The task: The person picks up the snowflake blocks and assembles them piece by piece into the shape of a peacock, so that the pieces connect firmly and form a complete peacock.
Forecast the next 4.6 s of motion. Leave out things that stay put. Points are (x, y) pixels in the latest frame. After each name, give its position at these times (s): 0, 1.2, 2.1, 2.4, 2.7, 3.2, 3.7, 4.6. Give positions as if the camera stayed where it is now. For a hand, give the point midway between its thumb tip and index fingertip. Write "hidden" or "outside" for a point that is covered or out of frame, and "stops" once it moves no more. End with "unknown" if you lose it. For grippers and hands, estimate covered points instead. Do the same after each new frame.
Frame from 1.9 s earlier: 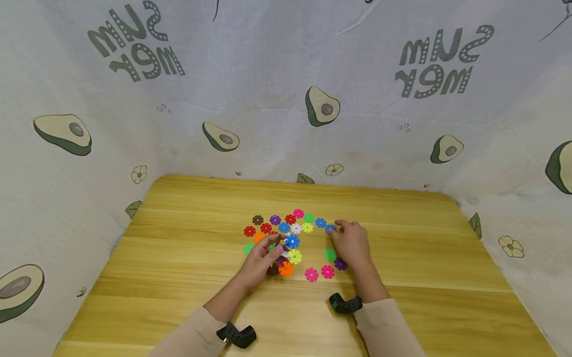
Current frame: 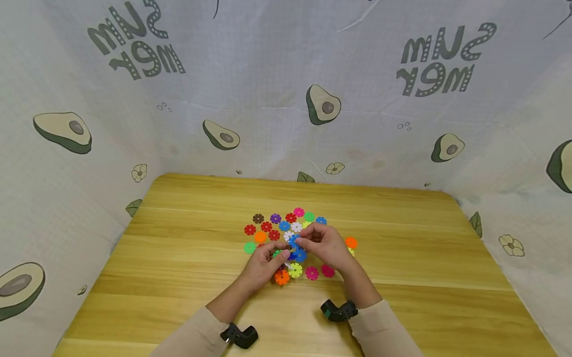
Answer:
blue snowflake block: (295, 242) (315, 249) stops
orange snowflake block: (351, 243) hidden (347, 239) (316, 237) (300, 242) stops
right hand: (309, 242) (327, 237) (357, 240) (329, 236) (312, 241) (308, 244) (307, 242) (312, 237)

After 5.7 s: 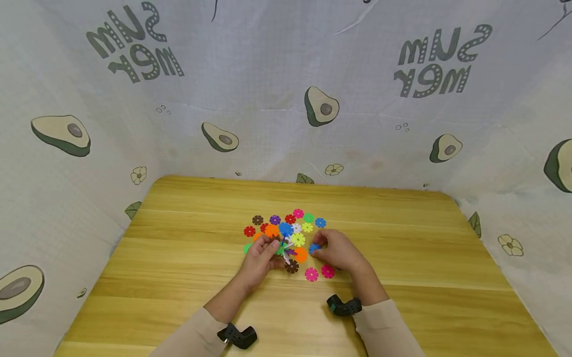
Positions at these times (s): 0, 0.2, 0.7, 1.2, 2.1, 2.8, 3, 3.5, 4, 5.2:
blue snowflake block: (315, 248) (310, 241) (305, 229) (303, 232) (300, 235) (289, 226) (288, 226) (293, 228) (295, 230) (295, 235)
orange snowflake block: (272, 231) (263, 233) (263, 236) (263, 239) (264, 238) (261, 242) (259, 243) (261, 243) stops
green snowflake block: (327, 256) (327, 256) (327, 256) (327, 256) hidden (329, 254) (327, 252) (307, 233) (301, 235) (301, 240)
left hand: (288, 242) (284, 239) (292, 247) (294, 249) (294, 250) (293, 247) (293, 247) (295, 245) (295, 246) (300, 254)
right hand: (323, 251) (320, 242) (318, 228) (316, 231) (312, 236) (339, 257) (340, 255) (321, 235) (314, 237) (312, 242)

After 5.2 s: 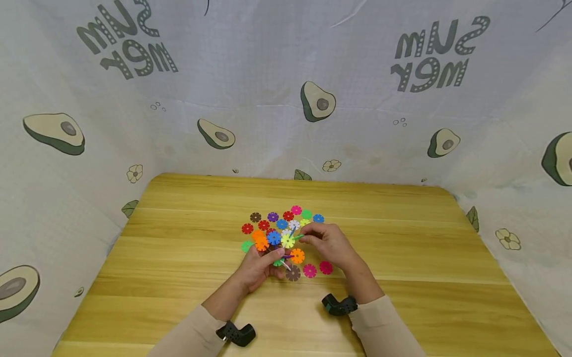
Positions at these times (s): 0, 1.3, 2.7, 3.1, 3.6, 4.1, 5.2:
multicolored snowflake block assembly: (281, 251) (283, 248) (280, 247) (278, 245) (276, 245) (274, 239) (269, 236)
blue snowflake block: (292, 232) (296, 229) (298, 249) (296, 251) (294, 249) (293, 236) hidden
orange snowflake block: (261, 243) (264, 240) (272, 228) (270, 227) (266, 226) (260, 224) (251, 240)
green snowflake block: (299, 237) (302, 235) (296, 257) (292, 259) (289, 257) (290, 244) hidden
yellow snowflake block: hidden (340, 246) (298, 238) (295, 241) (293, 240) (289, 231) (271, 219)
left hand: (297, 251) (298, 249) (291, 238) (287, 236) (286, 237) (283, 235) (290, 240)
right hand: (310, 239) (350, 249) (311, 238) (308, 242) (304, 241) (318, 228) (318, 226)

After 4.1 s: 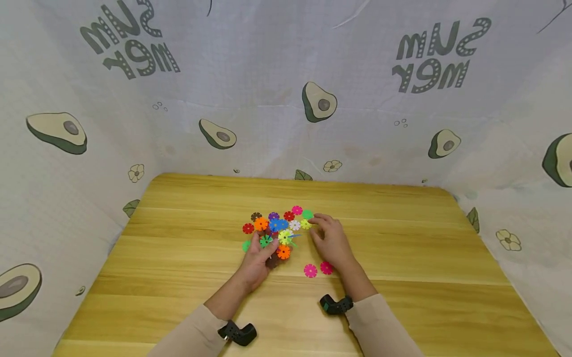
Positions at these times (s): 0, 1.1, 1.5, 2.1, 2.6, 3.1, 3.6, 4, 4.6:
orange snowflake block: (261, 224) (252, 240) (251, 240) (252, 239) (252, 240) (252, 239) (253, 241) (253, 241) (247, 241)
yellow snowflake block: (290, 231) (272, 219) (271, 219) (271, 220) (271, 220) (271, 220) (274, 220) (273, 220) hidden
yellow snowflake block: (306, 224) (307, 227) (299, 230) (296, 233) (295, 234) (296, 233) (297, 234) (298, 234) hidden
blue snowflake block: (319, 219) (319, 219) (319, 219) (319, 219) (319, 219) (319, 219) (318, 220) (312, 222) (304, 225)
left hand: (284, 235) (290, 240) (292, 241) (292, 240) (293, 240) (292, 240) (293, 244) (292, 241) (285, 232)
right hand: (319, 228) (319, 226) (310, 230) (308, 234) (306, 236) (307, 234) (325, 222) (324, 224) (318, 224)

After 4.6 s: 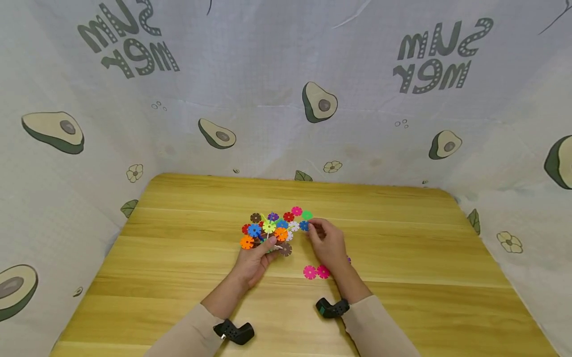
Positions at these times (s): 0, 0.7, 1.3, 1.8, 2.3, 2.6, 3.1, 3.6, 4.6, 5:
orange snowflake block: (247, 242) (246, 242) (248, 243) (249, 243) (247, 239) (246, 234) (247, 228) stops
blue snowflake block: (304, 226) (292, 235) (292, 236) (291, 236) (289, 237) (289, 240) (290, 245) (286, 248) (282, 251) (280, 254)
green snowflake block: (307, 215) (307, 215) (307, 215) (307, 215) (304, 216) (306, 227) (301, 237) (301, 233) (286, 235) (284, 235)
right hand: (318, 225) (305, 239) (304, 239) (302, 240) (313, 224) (312, 226) (317, 226) (306, 235) (299, 236) (297, 239)

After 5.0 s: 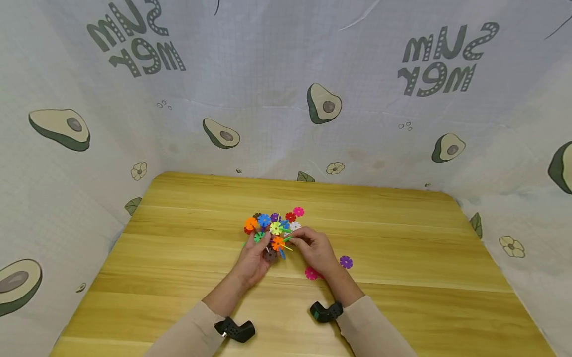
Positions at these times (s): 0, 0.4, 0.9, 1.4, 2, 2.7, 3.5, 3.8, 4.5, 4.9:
multicolored snowflake block assembly: (269, 234) (270, 234) (272, 235) (278, 244) (280, 249) (279, 251) (280, 253) (280, 254) (278, 249) (279, 249)
blue snowflake block: hidden hidden hidden (297, 245) (298, 253) (298, 258) (299, 262) (298, 264) (297, 254) (297, 255)
orange snowflake block: (251, 224) (252, 224) (255, 225) (267, 226) (270, 227) (272, 230) (274, 232) (274, 233) (269, 229) (269, 229)
green snowflake block: hidden hidden hidden (294, 251) (294, 262) (292, 266) (292, 269) (293, 270) (292, 263) (293, 264)
yellow snowflake block: (278, 219) (279, 219) hidden hidden (298, 243) (297, 247) (298, 252) (297, 254) (295, 244) (296, 244)
yellow snowflake block: (288, 248) (289, 248) (292, 249) (289, 269) (288, 274) (284, 277) (283, 279) (283, 280) (286, 275) (287, 275)
blue snowflake block: (282, 254) (281, 255) (286, 256) (281, 272) (279, 276) (274, 279) (273, 281) (273, 282) (276, 276) (278, 277)
green snowflake block: (287, 235) (287, 236) (290, 238) (292, 261) (293, 267) (289, 271) hidden hidden (291, 268) (291, 269)
left hand: (277, 230) (278, 231) (281, 233) (287, 237) (289, 241) (290, 242) (291, 245) (291, 246) (287, 241) (287, 242)
right hand: (299, 239) (298, 241) (305, 231) (308, 235) (311, 228) (310, 229) (307, 233) (307, 233) (301, 237) (301, 245)

